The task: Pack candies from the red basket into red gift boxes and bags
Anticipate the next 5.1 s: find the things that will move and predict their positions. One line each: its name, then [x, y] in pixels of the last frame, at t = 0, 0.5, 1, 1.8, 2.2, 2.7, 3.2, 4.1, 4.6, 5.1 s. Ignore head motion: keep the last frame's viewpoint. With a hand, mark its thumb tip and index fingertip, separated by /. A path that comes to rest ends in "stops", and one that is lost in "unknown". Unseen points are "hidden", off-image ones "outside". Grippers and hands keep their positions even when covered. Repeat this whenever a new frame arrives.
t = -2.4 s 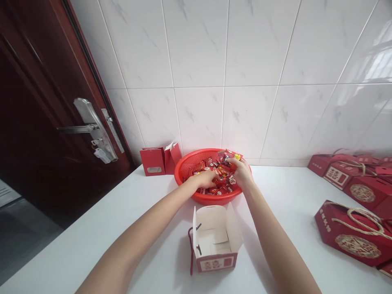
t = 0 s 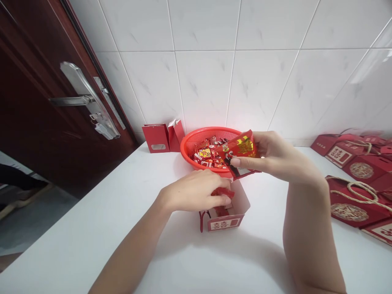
red gift box with cord handle: [225, 209] [225, 209] [222, 207] [227, 210] [230, 218] [231, 217] [232, 219] [228, 219] [230, 216] [228, 215]
red and yellow candy packet: [239, 152] [239, 154] [267, 137] [235, 167] [228, 215] [232, 218] [234, 225] [227, 219] [227, 217] hidden
handful of small red wrapped candies: [223, 198] [220, 218] [220, 218] [220, 218] [220, 218] [220, 218] [220, 218] hidden hidden hidden
left hand: [228, 200]/[222, 208] [220, 186]/[221, 195] [200, 186]/[214, 185] [211, 188]/[222, 188] [206, 192]/[213, 192] [207, 191]/[221, 198] [206, 191]/[232, 193] [205, 189]/[229, 193] [225, 194]/[231, 185] [223, 207]/[226, 183]
right hand: [229, 167]/[231, 155] [231, 169]/[234, 161] [247, 144]/[258, 142] [228, 177]/[228, 163] [228, 202]/[213, 192] [235, 205]/[223, 207] [246, 215]/[247, 227] [232, 203]/[227, 216] [258, 196]/[251, 182] [246, 213]/[236, 200]

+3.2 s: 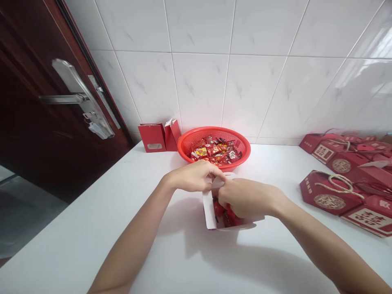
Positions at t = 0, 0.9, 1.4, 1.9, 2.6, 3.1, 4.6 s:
red and yellow candy packet: [230, 216] [223, 211] [224, 209] hidden hidden hidden hidden
left hand: [203, 186]/[228, 187] [203, 185]/[225, 188] [221, 188]/[227, 181] [220, 201]/[222, 179] stops
right hand: [240, 207]/[241, 217] [228, 196]/[223, 208] [251, 189]/[245, 177] [241, 205]/[231, 193] [242, 209]/[228, 200] [242, 211]/[229, 201] [242, 213]/[229, 199]

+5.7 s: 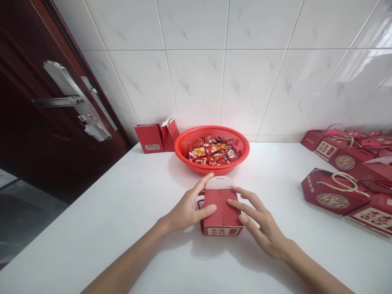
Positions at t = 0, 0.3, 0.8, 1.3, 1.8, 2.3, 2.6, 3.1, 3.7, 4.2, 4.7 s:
left hand: [218, 205]/[213, 174] [218, 204]/[215, 175] [218, 206]/[218, 196] [220, 206]/[220, 200] [223, 212]/[218, 200] [221, 212]/[218, 201] [221, 211]/[217, 200] [222, 211]/[217, 200] [221, 212]/[216, 201] [221, 211]/[217, 201] [208, 202]/[209, 188]
right hand: [242, 215]/[227, 200] [242, 216]/[229, 201] [239, 219]/[236, 208] [242, 209]/[231, 204] [243, 209]/[229, 205] [242, 209]/[229, 208] [242, 209]/[229, 209] [242, 209]/[230, 210] [242, 209]/[230, 210] [241, 208]/[232, 199] [237, 202]/[230, 197]

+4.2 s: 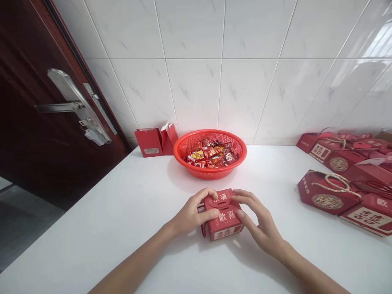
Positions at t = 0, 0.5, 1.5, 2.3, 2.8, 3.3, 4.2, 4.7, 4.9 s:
red gift box with cord handle: [223, 215] [220, 214] [222, 207] [220, 206] [223, 210] [229, 213] [265, 212] [308, 188] [318, 189]
left hand: [219, 213]/[215, 203] [207, 204]/[207, 191] [205, 192]/[204, 186] [210, 197]/[206, 186] [215, 201]/[211, 189] [193, 184]/[196, 179] [241, 210]/[239, 176] [285, 192]/[283, 165] [297, 196]/[295, 165]
right hand: [239, 210]/[230, 201] [235, 204]/[228, 199] [236, 203]/[231, 192] [241, 203]/[235, 185] [231, 230]/[233, 186] [233, 212]/[229, 195] [257, 197]/[260, 179] [221, 251]/[220, 242] [220, 246]/[219, 236]

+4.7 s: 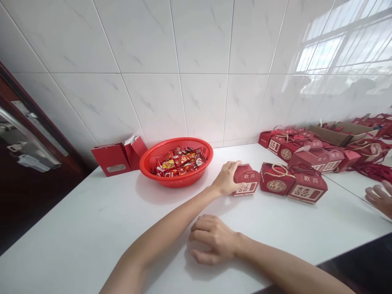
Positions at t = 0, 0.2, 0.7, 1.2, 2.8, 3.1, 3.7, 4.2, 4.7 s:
red gift box with cord handle: [244, 180] [255, 180] [250, 181] [250, 181] [250, 181] [250, 181] [250, 181] hidden hidden
red paper gift bag with window: [136, 152] [136, 152] [136, 152] [136, 152] [130, 188] [185, 200] [186, 199] [179, 203] [178, 204]
left hand: [246, 187]/[243, 163] [256, 188]/[253, 162] [244, 185]/[235, 163] [153, 174]/[154, 173] [121, 165]/[121, 154] [177, 186]/[176, 172] [179, 185]/[183, 172] [168, 188]/[175, 171] [158, 191]/[172, 171]
right hand: [189, 256]/[190, 248] [191, 252]/[191, 243] [207, 214]/[200, 209] [233, 181]/[239, 175] [221, 185]/[224, 177] [218, 200]/[215, 177] [201, 211]/[195, 191] [188, 199]/[186, 193] [187, 204]/[196, 194]

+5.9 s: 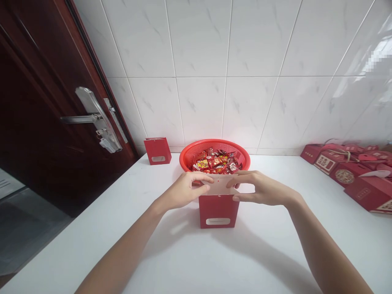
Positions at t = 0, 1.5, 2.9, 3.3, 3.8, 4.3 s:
left hand: [211, 187]/[217, 183] [204, 189]/[214, 181] [210, 176]/[213, 175] [215, 181]/[216, 181] stops
right hand: [231, 198]/[227, 192] [234, 196]/[235, 195] [233, 185]/[230, 182] stops

